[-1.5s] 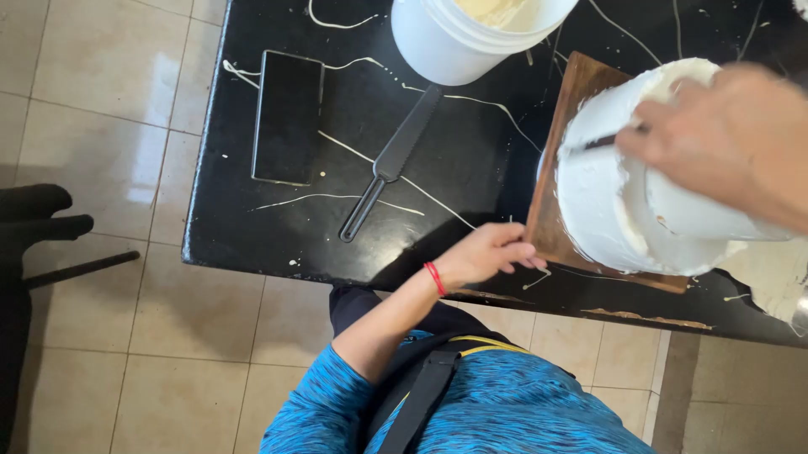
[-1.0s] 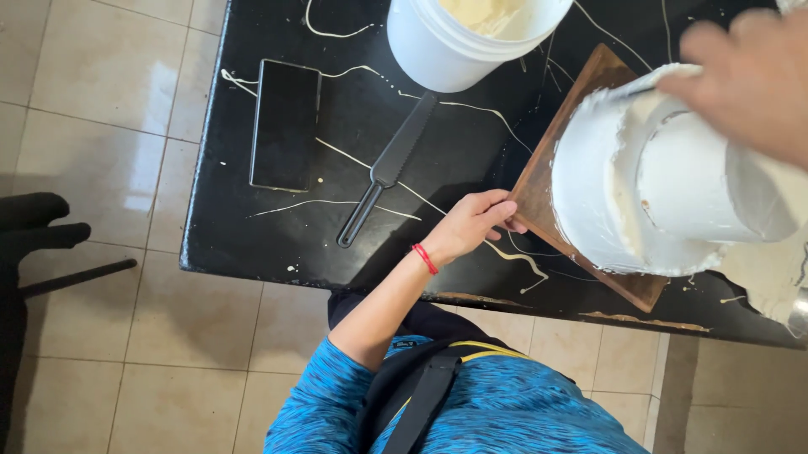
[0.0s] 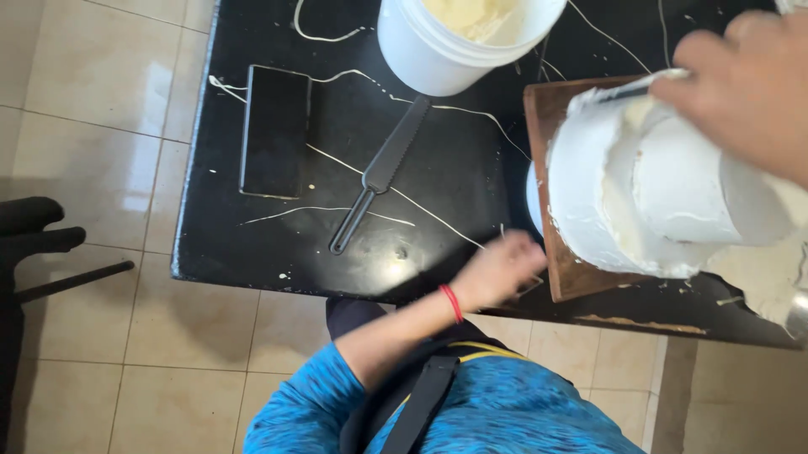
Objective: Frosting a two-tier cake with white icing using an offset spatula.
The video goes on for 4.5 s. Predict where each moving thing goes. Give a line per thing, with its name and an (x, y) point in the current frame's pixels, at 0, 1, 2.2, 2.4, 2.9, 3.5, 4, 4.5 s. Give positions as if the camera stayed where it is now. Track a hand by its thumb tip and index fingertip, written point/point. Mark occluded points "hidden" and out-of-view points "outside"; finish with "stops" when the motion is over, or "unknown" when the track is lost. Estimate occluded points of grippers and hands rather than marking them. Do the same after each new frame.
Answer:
offset spatula with black handle: (638, 91) (617, 255) (605, 238) (628, 193) (599, 137) (608, 207) (618, 114) (677, 81)
square wooden cake board: (543, 177) (529, 181) (530, 197) (530, 188) (532, 176) (533, 141) (549, 184) (550, 187)
two-tier white frosted cake: (663, 177) (663, 173) (662, 170) (659, 183) (654, 191) (660, 167) (669, 186) (671, 180)
left hand: (540, 256)/(534, 261) (501, 171)/(515, 176) (508, 200)/(517, 212) (507, 185)/(519, 192) (509, 161)/(522, 161) (509, 126)/(527, 123) (576, 309)/(572, 323) (582, 306)/(579, 319)
right hand: (697, 79)/(684, 80) (667, 249)/(654, 236) (661, 236)/(648, 220) (688, 194)/(661, 178) (661, 123)/(647, 128) (659, 203)/(663, 179) (674, 96)/(647, 93) (718, 66)/(711, 75)

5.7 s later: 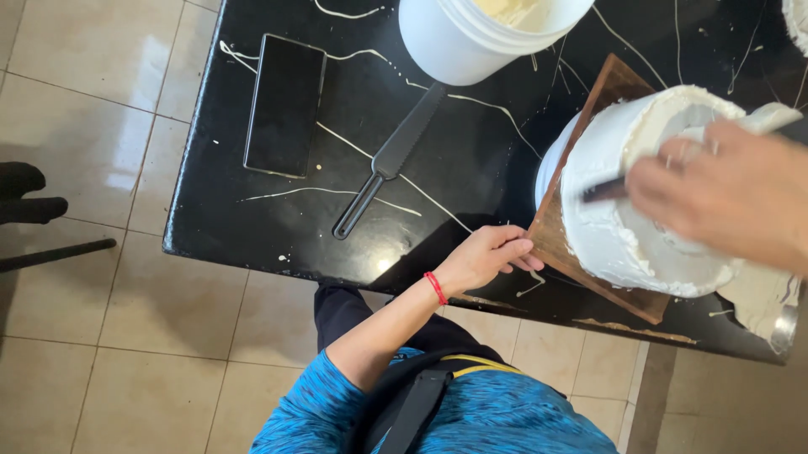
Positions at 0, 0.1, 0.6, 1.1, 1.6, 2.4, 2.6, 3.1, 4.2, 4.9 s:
offset spatula with black handle: (614, 189) (618, 145) (614, 139) (625, 183) (619, 149) (649, 106) (633, 105) (603, 198) (613, 162) (623, 309)
square wooden cake board: (549, 227) (548, 228) (544, 212) (537, 179) (556, 233) (544, 214) (543, 212) (541, 172) (554, 218) (532, 218)
two-tier white frosted cake: (669, 192) (671, 196) (668, 191) (666, 196) (674, 205) (681, 199) (676, 197) (676, 177) (672, 191) (685, 187)
left hand: (525, 242)/(532, 257) (524, 241)/(533, 254) (518, 216)/(532, 223) (516, 195)/(519, 217) (567, 310)/(573, 320) (522, 224)/(527, 242) (520, 219)/(528, 235) (520, 150)/(532, 158) (546, 280)/(552, 284) (500, 222)/(514, 218)
right hand: (690, 185)/(655, 170) (696, 136)/(672, 133) (680, 123)/(662, 127) (699, 180)/(667, 162) (680, 138)/(677, 141) (715, 90)/(708, 101) (689, 91)/(677, 93) (663, 197)/(670, 190) (678, 151)/(673, 157) (690, 321)/(664, 297)

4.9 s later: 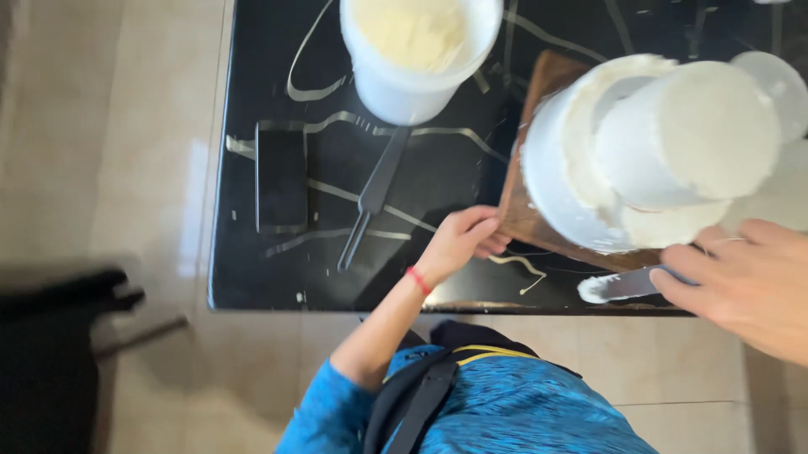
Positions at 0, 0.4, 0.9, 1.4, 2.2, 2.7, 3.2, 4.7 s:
offset spatula with black handle: (634, 284) (580, 276) (650, 277) (781, 307) (734, 280) (556, 101) (565, 205) (620, 97)
square wooden cake board: (520, 212) (578, 231) (578, 231) (578, 231) (578, 231) (578, 231) (578, 231) (544, 197)
two-tier white frosted cake: (650, 149) (738, 167) (738, 167) (738, 167) (738, 167) (738, 167) (738, 167) (646, 139)
left hand: (491, 221)/(507, 217) (459, 253)/(470, 246) (516, 227)/(514, 220) (502, 216)/(504, 213) (428, 237)/(432, 226) (451, 128)/(420, 78) (457, 168)/(445, 114) (533, 217)/(540, 201)
right hand: (707, 283)/(671, 263) (619, 315)/(599, 296) (647, 333)/(651, 293) (765, 358)/(770, 324) (724, 333)/(743, 292) (579, 109)/(568, 166) (596, 236)/(570, 223) (668, 67)/(655, 77)

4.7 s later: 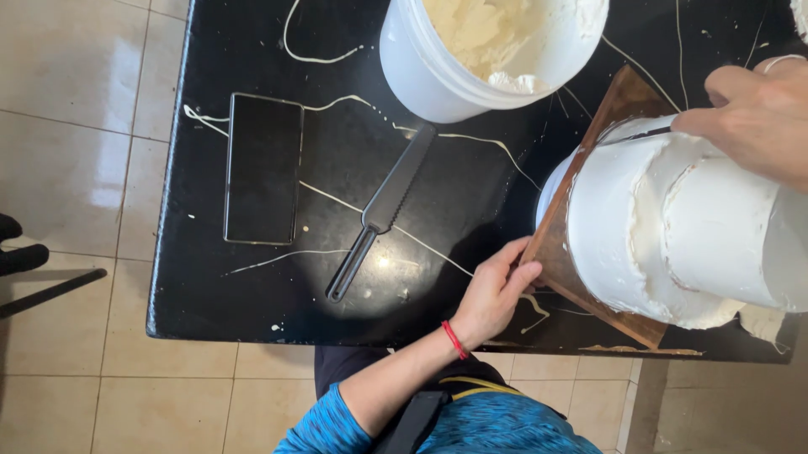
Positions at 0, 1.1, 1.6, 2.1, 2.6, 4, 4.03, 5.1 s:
offset spatula with black handle: (650, 132) (607, 223) (609, 248) (643, 145) (617, 204) (604, 211) (601, 219) (631, 149)
square wooden cake board: (552, 246) (551, 191) (554, 228) (554, 246) (543, 266) (544, 189) (545, 182) (555, 270)
two-tier white frosted cake: (688, 221) (674, 216) (677, 221) (677, 239) (661, 242) (660, 221) (662, 220) (669, 235)
left hand: (535, 267)/(542, 241) (541, 163)/(550, 157) (550, 319)/(552, 305) (552, 327)/(557, 319) (528, 286)/(533, 282) (526, 163)/(542, 153) (528, 157)/(542, 147) (541, 334)/(556, 326)
right hand: (715, 116)/(695, 120) (688, 212)/(649, 198) (680, 212)/(641, 194) (703, 136)/(686, 134) (677, 206)/(654, 192) (667, 208)/(643, 197) (664, 216)/(641, 202) (688, 133)/(673, 140)

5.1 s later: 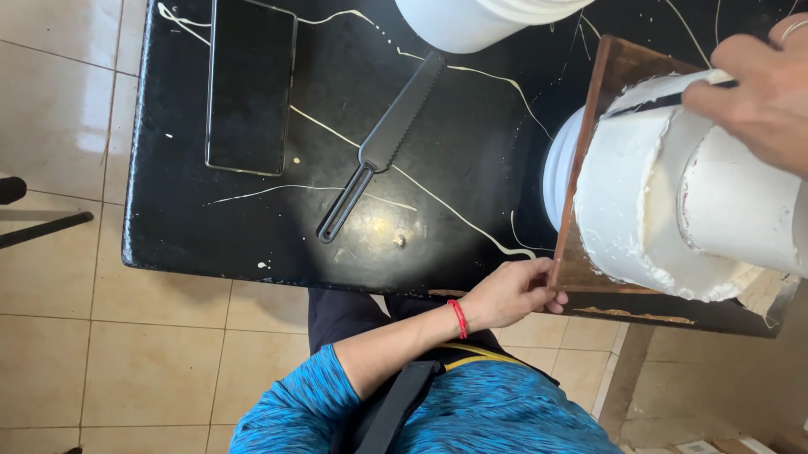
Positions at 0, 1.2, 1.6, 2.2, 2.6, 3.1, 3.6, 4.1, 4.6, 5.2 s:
offset spatula with black handle: (663, 101) (629, 168) (626, 178) (622, 193) (643, 186) (671, 80) (632, 171) (642, 146) (672, 82) (631, 231)
square wooden cake board: (569, 227) (551, 201) (551, 195) (556, 152) (561, 190) (569, 202) (557, 211) (555, 198) (556, 180) (556, 136)
two-tier white frosted cake: (694, 192) (690, 173) (695, 174) (694, 164) (699, 173) (705, 182) (699, 163) (699, 170) (704, 175) (703, 147)
left hand: (548, 292)/(564, 285) (533, 227)/(541, 214) (534, 225)/(546, 199) (530, 143)/(548, 151) (561, 250)/(548, 258) (568, 290)/(564, 291) (539, 232)/(546, 233) (534, 203)/(545, 199) (534, 178)/(550, 170) (532, 107)/(545, 101)
right hand: (728, 83)/(710, 91) (699, 167)/(669, 151) unknown

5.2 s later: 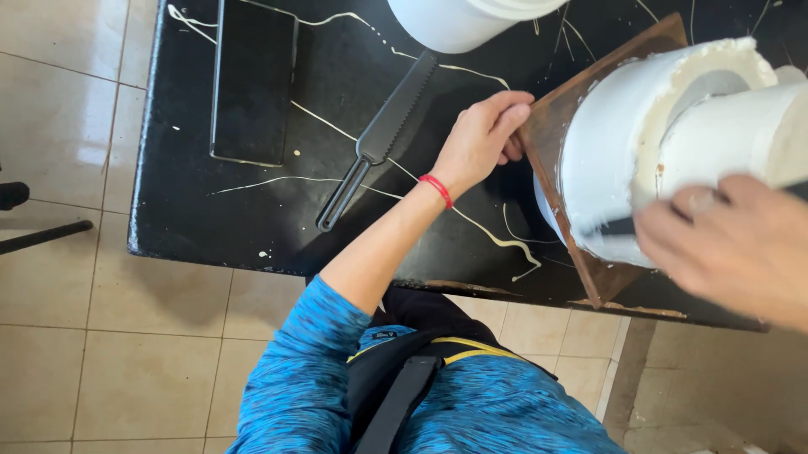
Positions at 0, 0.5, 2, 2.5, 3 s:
offset spatula with black handle: (619, 227) (654, 78) hidden hidden (642, 133)
square wooden cake board: (544, 139) (558, 205) (552, 210) (551, 207) (551, 185)
two-tier white frosted cake: (682, 145) (687, 174) (693, 175) (694, 170) (692, 182)
left hand: (520, 110)/(533, 106) (587, 308)/(589, 301) (533, 218)/(543, 227) (527, 218)/(539, 227) (525, 182)/(544, 184)
right hand: (685, 225)/(664, 206) (728, 66)/(711, 71) unknown

